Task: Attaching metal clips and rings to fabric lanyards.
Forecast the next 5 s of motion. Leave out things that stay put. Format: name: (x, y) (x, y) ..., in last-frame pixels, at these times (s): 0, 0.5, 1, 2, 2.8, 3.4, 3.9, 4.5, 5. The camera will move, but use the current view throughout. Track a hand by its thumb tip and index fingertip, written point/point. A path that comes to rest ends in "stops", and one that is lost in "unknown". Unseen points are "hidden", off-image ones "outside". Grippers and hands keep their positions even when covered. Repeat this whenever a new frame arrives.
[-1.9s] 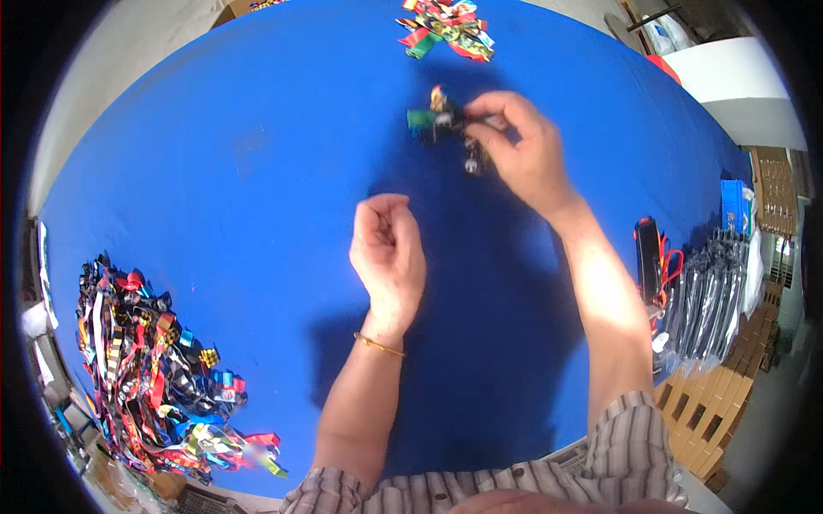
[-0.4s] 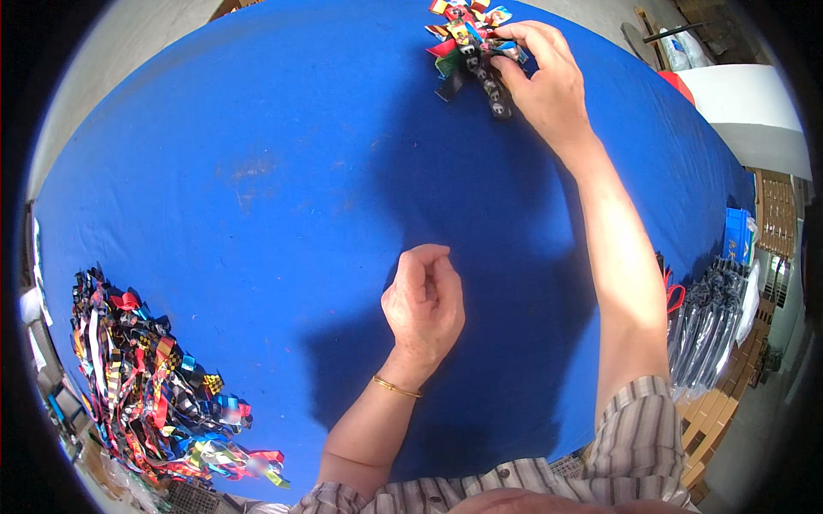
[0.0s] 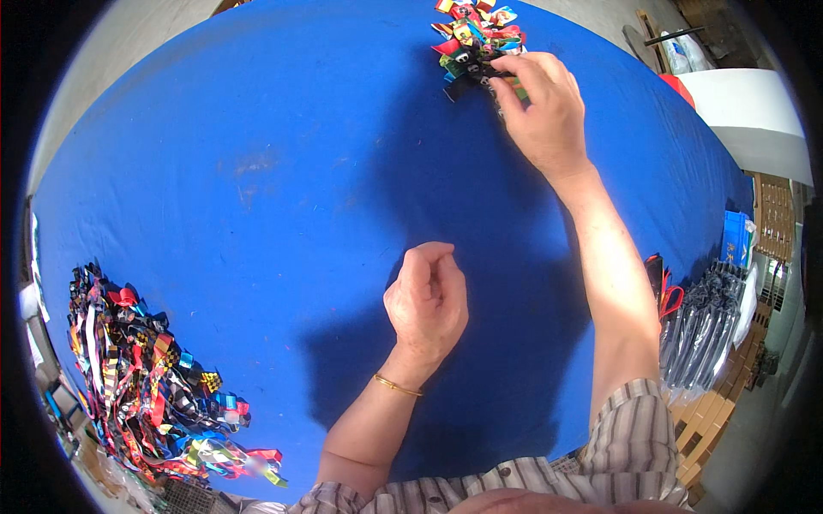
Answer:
left hand: (441, 253)/(447, 249) (444, 254)/(448, 249) (445, 253)/(450, 249) (438, 248)/(444, 245) (427, 278)/(431, 280) outside outside/(373, 512) outside outside
right hand: (499, 81)/(503, 64) (496, 74)/(498, 70) (503, 63)/(509, 61) (463, 316)/(472, 277) (398, 401)/(394, 385) (390, 387)/(398, 372) (404, 399)/(407, 388) (410, 405)/(409, 390) (411, 409)/(409, 394)

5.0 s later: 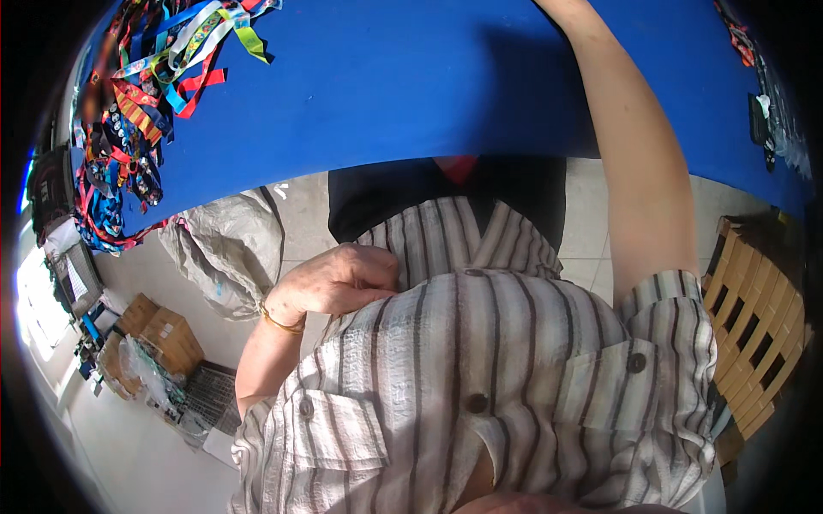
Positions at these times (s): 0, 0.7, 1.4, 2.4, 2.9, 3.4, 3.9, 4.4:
light blue lanyard strap: hidden hidden hidden hidden hidden hidden outside (257, 18)
left hand: (390, 299)/(385, 300) (381, 226)/(372, 222) (378, 222)/(368, 229) (341, 193)/(327, 196) (228, 23)/(207, 20) outside outside (433, 6)/(411, 8)
right hand: outside (515, 74)/(479, 43) (499, 262)/(479, 239) (456, 177)/(462, 163) (546, 13)/outside (595, 2)/outside (593, 1)/outside outside

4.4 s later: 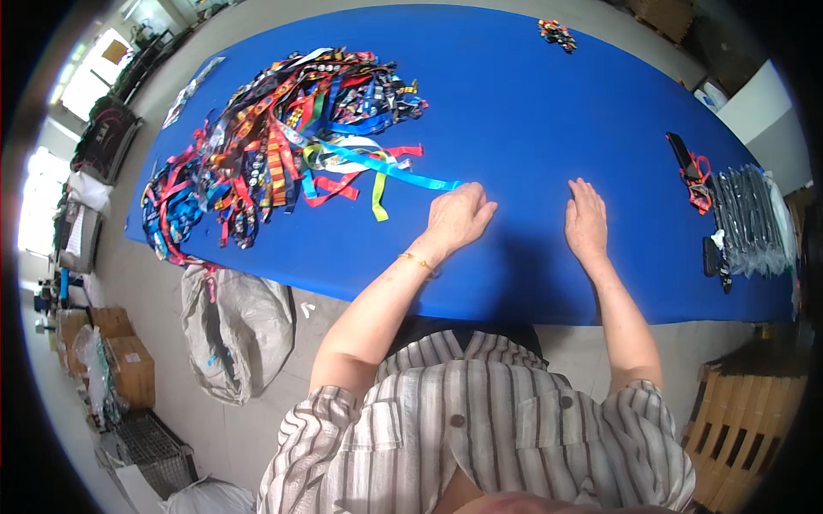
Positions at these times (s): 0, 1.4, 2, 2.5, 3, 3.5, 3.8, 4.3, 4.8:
light blue lanyard strap: (375, 164) (352, 165) (356, 171) (356, 170) (359, 168) (388, 179) stops
left hand: (491, 207)/(478, 205) (471, 206)/(461, 206) (472, 211)/(465, 211) (477, 208)/(471, 208) (481, 207)/(474, 206) (276, 95)/(271, 87) (285, 120)/(283, 112) (295, 116)/(290, 126) (274, 108)/(265, 111)
right hand: (571, 202)/(572, 183) (513, 205)/(517, 175) (495, 200)/(488, 176) stops

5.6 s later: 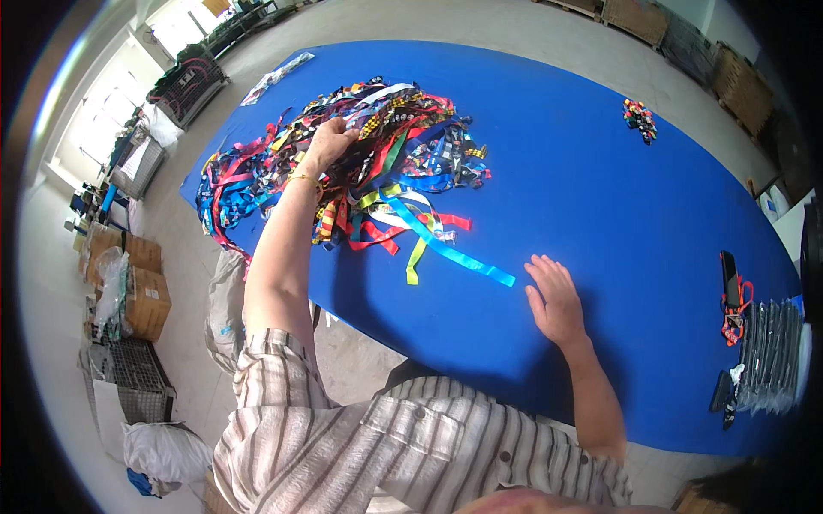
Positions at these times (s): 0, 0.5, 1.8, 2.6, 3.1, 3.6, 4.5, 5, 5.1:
yellow and black checkered lanyard: (374, 122) (374, 122) (372, 123) (431, 114) (527, 257) (631, 262) (624, 272) (606, 276) (604, 276)
left hand: (355, 129)/(347, 129) (341, 134)/(341, 123) (364, 137)/(354, 129) (415, 121)/(418, 109) (573, 279)/(582, 272) (575, 237)/(582, 237) (591, 261)/(595, 269) (585, 272)/(591, 271) (586, 271)/(590, 272)
right hand: (530, 288)/(530, 266) (525, 287)/(525, 266) (528, 288)/(529, 266) (529, 289)/(531, 266) (578, 279)/(576, 253) (644, 270)/(628, 280) (620, 271)/(604, 246) (600, 268)/(585, 255) (595, 269)/(583, 257)

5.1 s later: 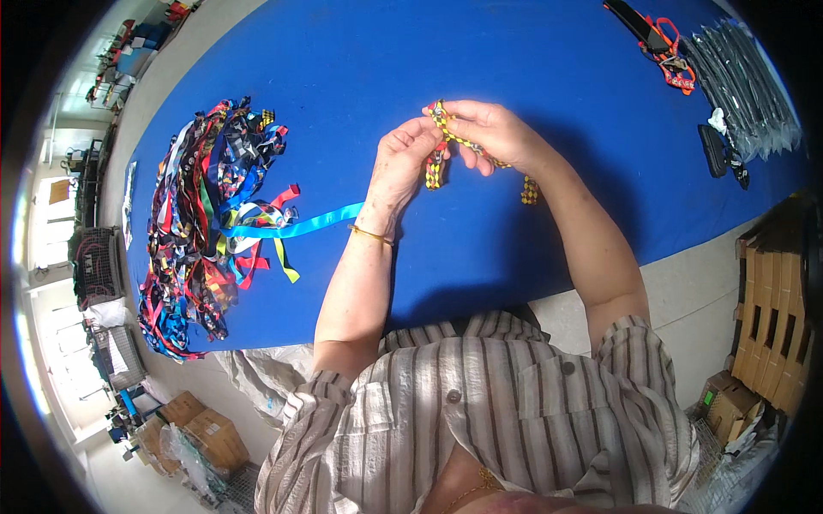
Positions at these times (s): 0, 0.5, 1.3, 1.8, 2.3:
yellow and black checkered lanyard: (445, 126) (442, 134) (402, 118) (408, 127) (414, 137)
left hand: (440, 130)/(450, 126) (427, 121)/(436, 132) (381, 107)/(389, 117) (388, 112)/(399, 123) (382, 115)/(394, 121)
right hand: (449, 120)/(433, 116) (452, 107)/(451, 112) (408, 179)/(421, 173) (426, 140)/(433, 142) (434, 146)/(441, 150)

